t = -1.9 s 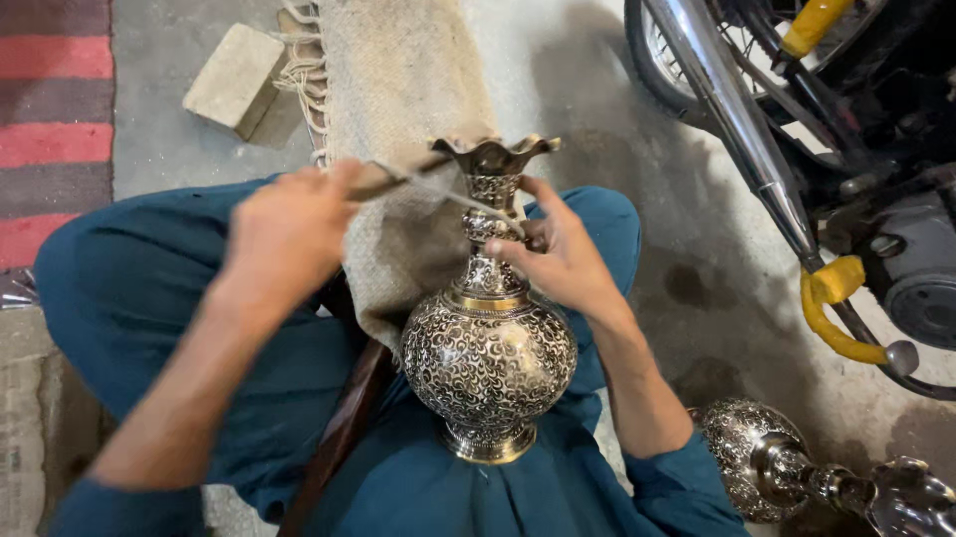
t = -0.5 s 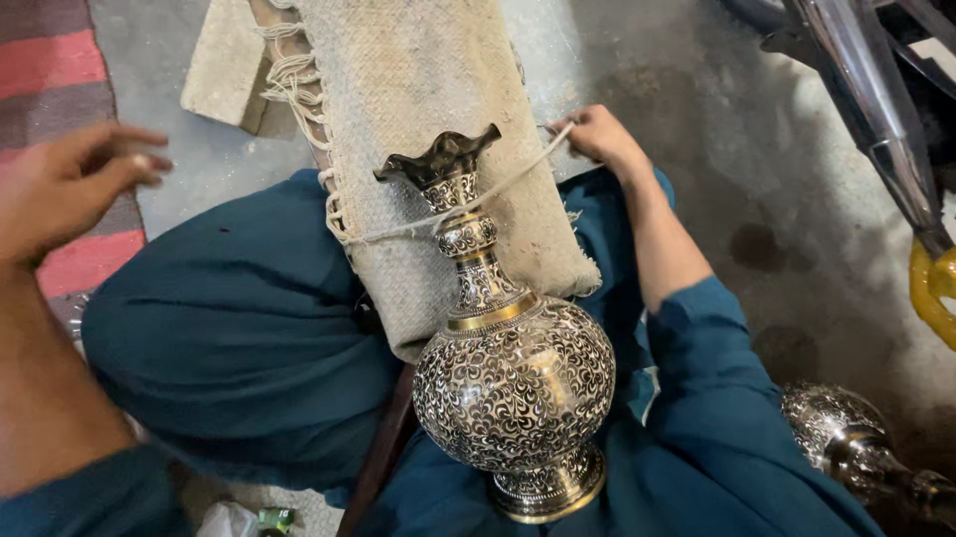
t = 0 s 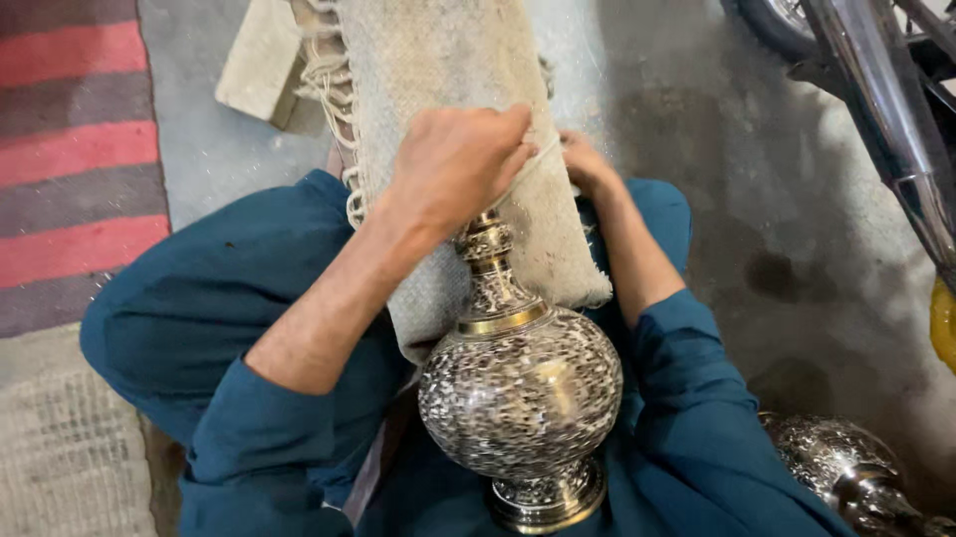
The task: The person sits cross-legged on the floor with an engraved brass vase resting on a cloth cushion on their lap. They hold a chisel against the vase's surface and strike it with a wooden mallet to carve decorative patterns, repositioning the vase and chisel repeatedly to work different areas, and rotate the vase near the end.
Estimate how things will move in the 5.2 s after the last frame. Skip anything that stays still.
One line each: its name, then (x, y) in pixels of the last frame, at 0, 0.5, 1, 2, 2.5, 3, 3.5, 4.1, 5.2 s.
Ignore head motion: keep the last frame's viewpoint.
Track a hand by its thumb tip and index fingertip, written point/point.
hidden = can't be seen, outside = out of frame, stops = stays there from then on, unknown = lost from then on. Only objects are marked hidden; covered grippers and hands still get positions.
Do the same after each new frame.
dark wooden mallet: (379, 455) (379, 455) (379, 455) (473, 201) (297, 189) (261, 279) (341, 286) (370, 282) (346, 256)
small metal chisel: hidden hidden (484, 248) (592, 189) (501, 232) (460, 235) (463, 232) (469, 232) (471, 242)
white cord: (535, 161) (496, 184) (440, 216) stops
left hand: (546, 145)/(517, 129) (517, 144)/(478, 146) (391, 257)/(364, 231) (498, 290)/(425, 208) (348, 239)/(281, 216) (385, 296)/(344, 275) (360, 331)/(326, 277) (365, 337)/(349, 270) (352, 288)/(350, 205)
right hand: (495, 120)/(489, 107) (585, 103)/(590, 100) (499, 260)/(482, 228) (588, 186)/(585, 164) (506, 254)/(495, 228) (464, 255)/(452, 225) (463, 257)/(452, 229) (469, 255)/(458, 228) (471, 259)/(474, 235)

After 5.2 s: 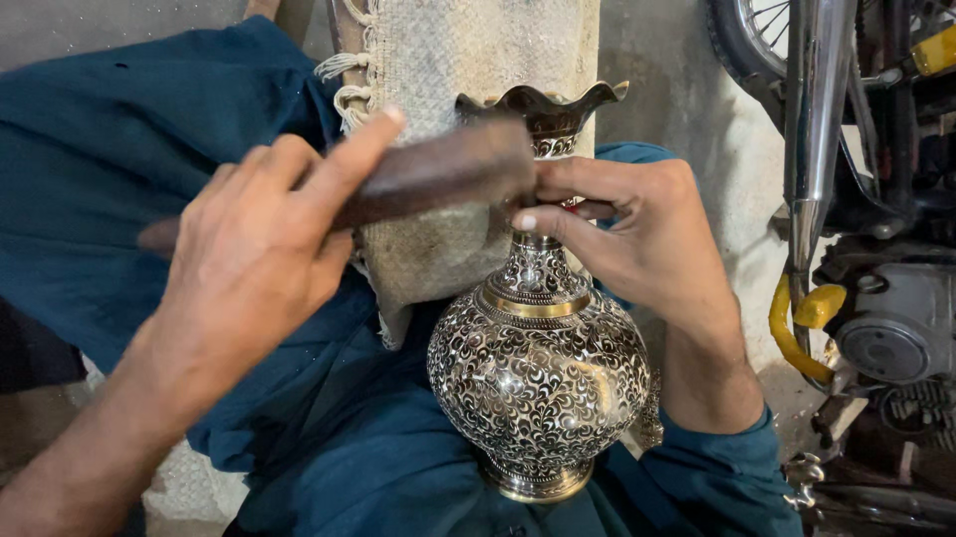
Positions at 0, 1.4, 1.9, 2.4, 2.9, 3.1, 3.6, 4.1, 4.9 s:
dark wooden mallet: (358, 189) (367, 174) (395, 156) (401, 135) (394, 165) (401, 165) (412, 154) (457, 136) (486, 126)
small metal chisel: (526, 201) (525, 203) (537, 189) (539, 186) (544, 193) (545, 198) (548, 195) (558, 187) (556, 183)
left hand: (340, 229)/(388, 117) (338, 212)/(411, 105) (379, 209)/(421, 66) (352, 211)/(441, 88) (360, 205)/(459, 88) (365, 198)/(475, 91) (361, 196)/(484, 77) (407, 201)/(521, 48) (429, 199)/(547, 51)
right hand: (522, 222)/(530, 193) (528, 221)/(524, 186) (539, 214)/(532, 175) (540, 215)/(538, 176) (541, 218)/(535, 180) (543, 216)/(534, 179) (547, 217)/(537, 180) (555, 219)/(549, 185) (552, 208)/(547, 179)

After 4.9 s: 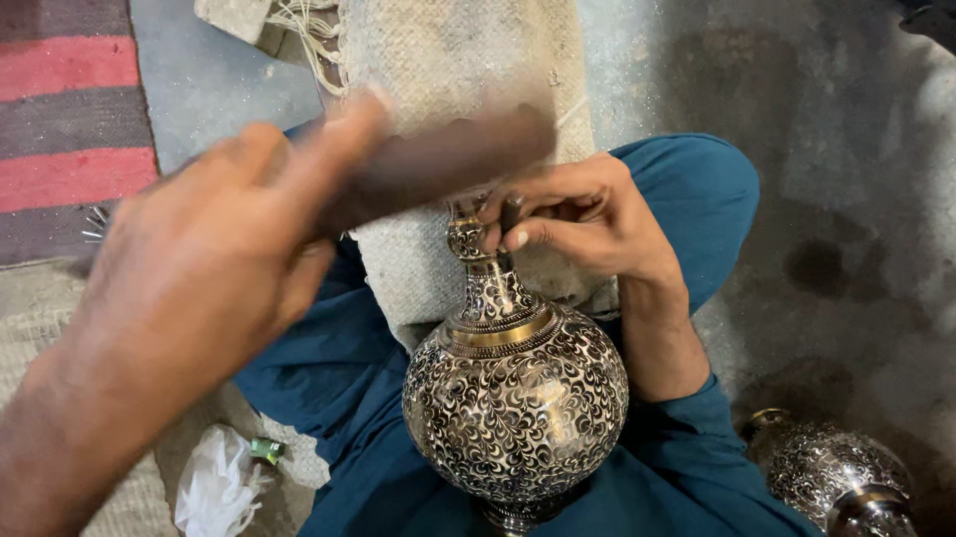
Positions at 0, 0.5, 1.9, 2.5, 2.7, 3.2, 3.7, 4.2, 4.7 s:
dark wooden mallet: (344, 182) (301, 221) (353, 323) (335, 267) (323, 263) (306, 257) (321, 249) (316, 247) (306, 243)
small metal chisel: (511, 212) (618, 168) (462, 238) (457, 235) (455, 237) (452, 240) (455, 244) (474, 238) (477, 235)
left hand: (323, 248)/(366, 108) (277, 299)/(264, 188) (364, 355)/(344, 313) (324, 322)/(302, 236) (317, 318)/(297, 220) (317, 308)/(270, 205) (316, 297)/(305, 198) (308, 288)/(322, 186) (305, 285)/(305, 170)
right hand: (511, 237)/(497, 209) (621, 158)/(623, 137) (465, 265)/(443, 231) (460, 263)/(445, 222) (458, 265)/(445, 224) (454, 265)/(444, 222) (457, 269)/(450, 226) (479, 266)/(468, 233) (483, 264)/(467, 222)

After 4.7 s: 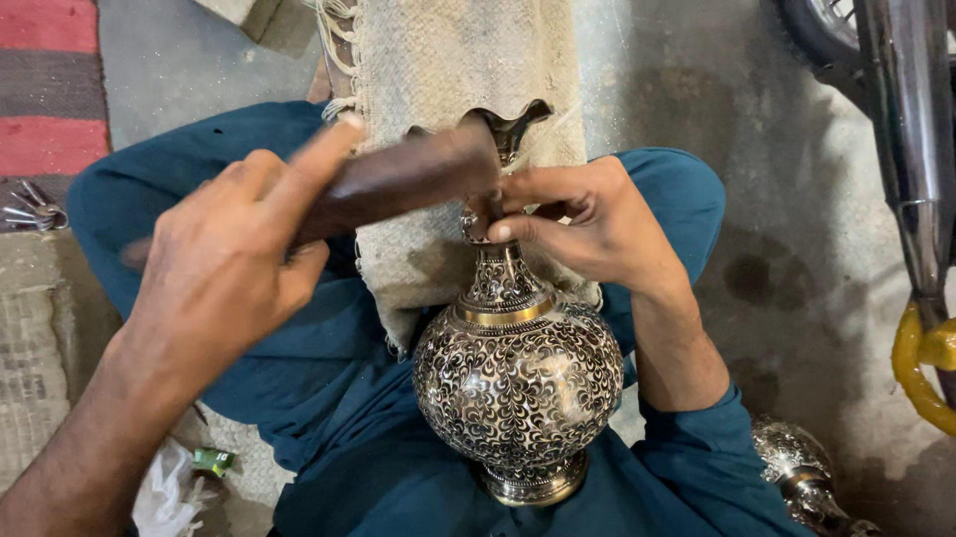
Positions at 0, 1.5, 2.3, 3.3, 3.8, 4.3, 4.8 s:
dark wooden mallet: (332, 201) (359, 183) (397, 160) (324, 325) (324, 325) (335, 310) (341, 267)
small metal chisel: (494, 207) (515, 222) (528, 206) (623, 276) (654, 351) (494, 221) (487, 224)
left hand: (319, 248)/(347, 125) (330, 221)/(409, 112) (353, 220)/(424, 86) (430, 382)/(423, 321) (419, 327)/(433, 315) (338, 347)/(319, 296) (336, 316)/(318, 241)
right hand: (498, 235)/(487, 195) (519, 236)/(507, 208) (528, 226)/(516, 204) (644, 277)/(647, 256) (642, 360)/(650, 330) (494, 246)/(479, 217) (493, 244)/(474, 213)

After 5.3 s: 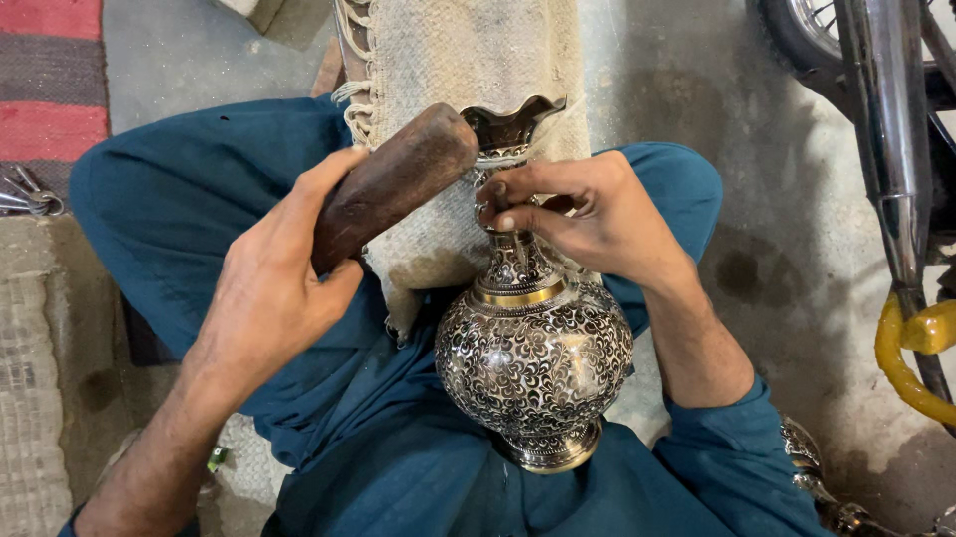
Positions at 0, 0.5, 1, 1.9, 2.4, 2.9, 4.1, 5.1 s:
engraved brass vase: (527, 321) (527, 321) (527, 321) (527, 321) (527, 321) (527, 321) (501, 325) (530, 324)
dark wooden mallet: (361, 209) (360, 188) (370, 185) (396, 164) (381, 179) (366, 180) (351, 278) (340, 311)
small metal chisel: (499, 200) (499, 199) (505, 199) (518, 194) (520, 202) (526, 203) (627, 265) (624, 276)
left hand: (350, 260)/(349, 153) (340, 242)/(345, 126) (353, 240)/(356, 125) (367, 223)/(388, 99) (356, 227)/(409, 123) (352, 205)/(416, 115) (358, 310)/(348, 241) (430, 317)/(435, 305)
right hand: (507, 223)/(491, 189) (504, 223)/(491, 192) (509, 223)/(501, 189) (524, 224)/(510, 189) (527, 222)/(518, 199) (530, 223)/(517, 196) (643, 263)/(641, 242) (592, 286)/(599, 262)

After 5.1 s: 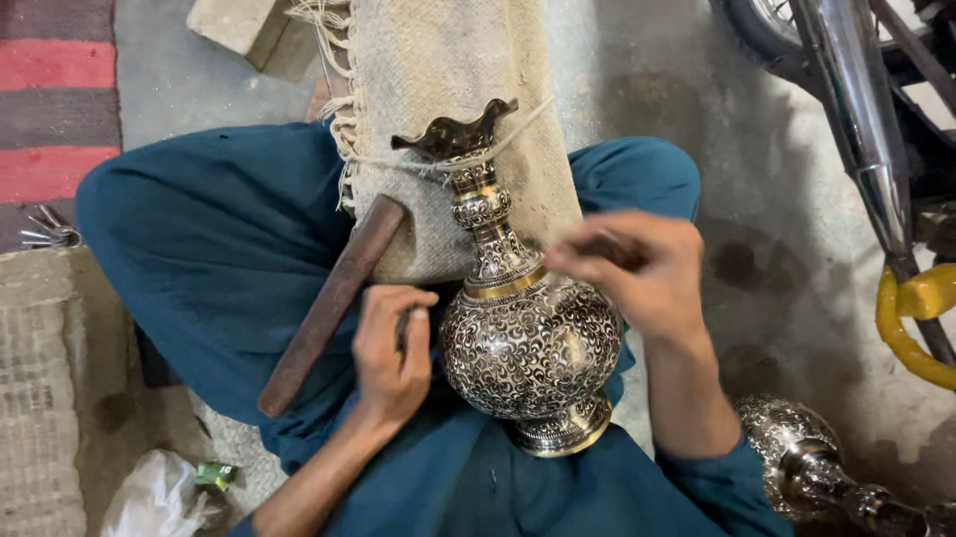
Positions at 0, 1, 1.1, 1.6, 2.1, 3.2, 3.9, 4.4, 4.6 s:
dark wooden mallet: (332, 304) (343, 264) (341, 259) (342, 243) (334, 244) (297, 203) (335, 198) (345, 195) (335, 182)
small metal chisel: (595, 249) (441, 201) (441, 200) (442, 202) (442, 202) (449, 199) (462, 196) (471, 199) (473, 197)
left hand: (418, 308)/(422, 296) (347, 307)/(323, 241) (340, 304)/(318, 231) (347, 296)/(320, 205) (335, 287)/(327, 196) (335, 276)/(334, 179) (333, 257)/(327, 154) (334, 247)/(329, 141) (337, 238)/(327, 129)
right hand: (566, 262)/(570, 238) (452, 220)/(437, 185) (451, 219)/(436, 184) (455, 220)/(440, 186) (450, 226)/(435, 195) (460, 220)/(447, 193) (471, 219)/(458, 193) (479, 224)/(468, 196) (481, 221)/(473, 196)

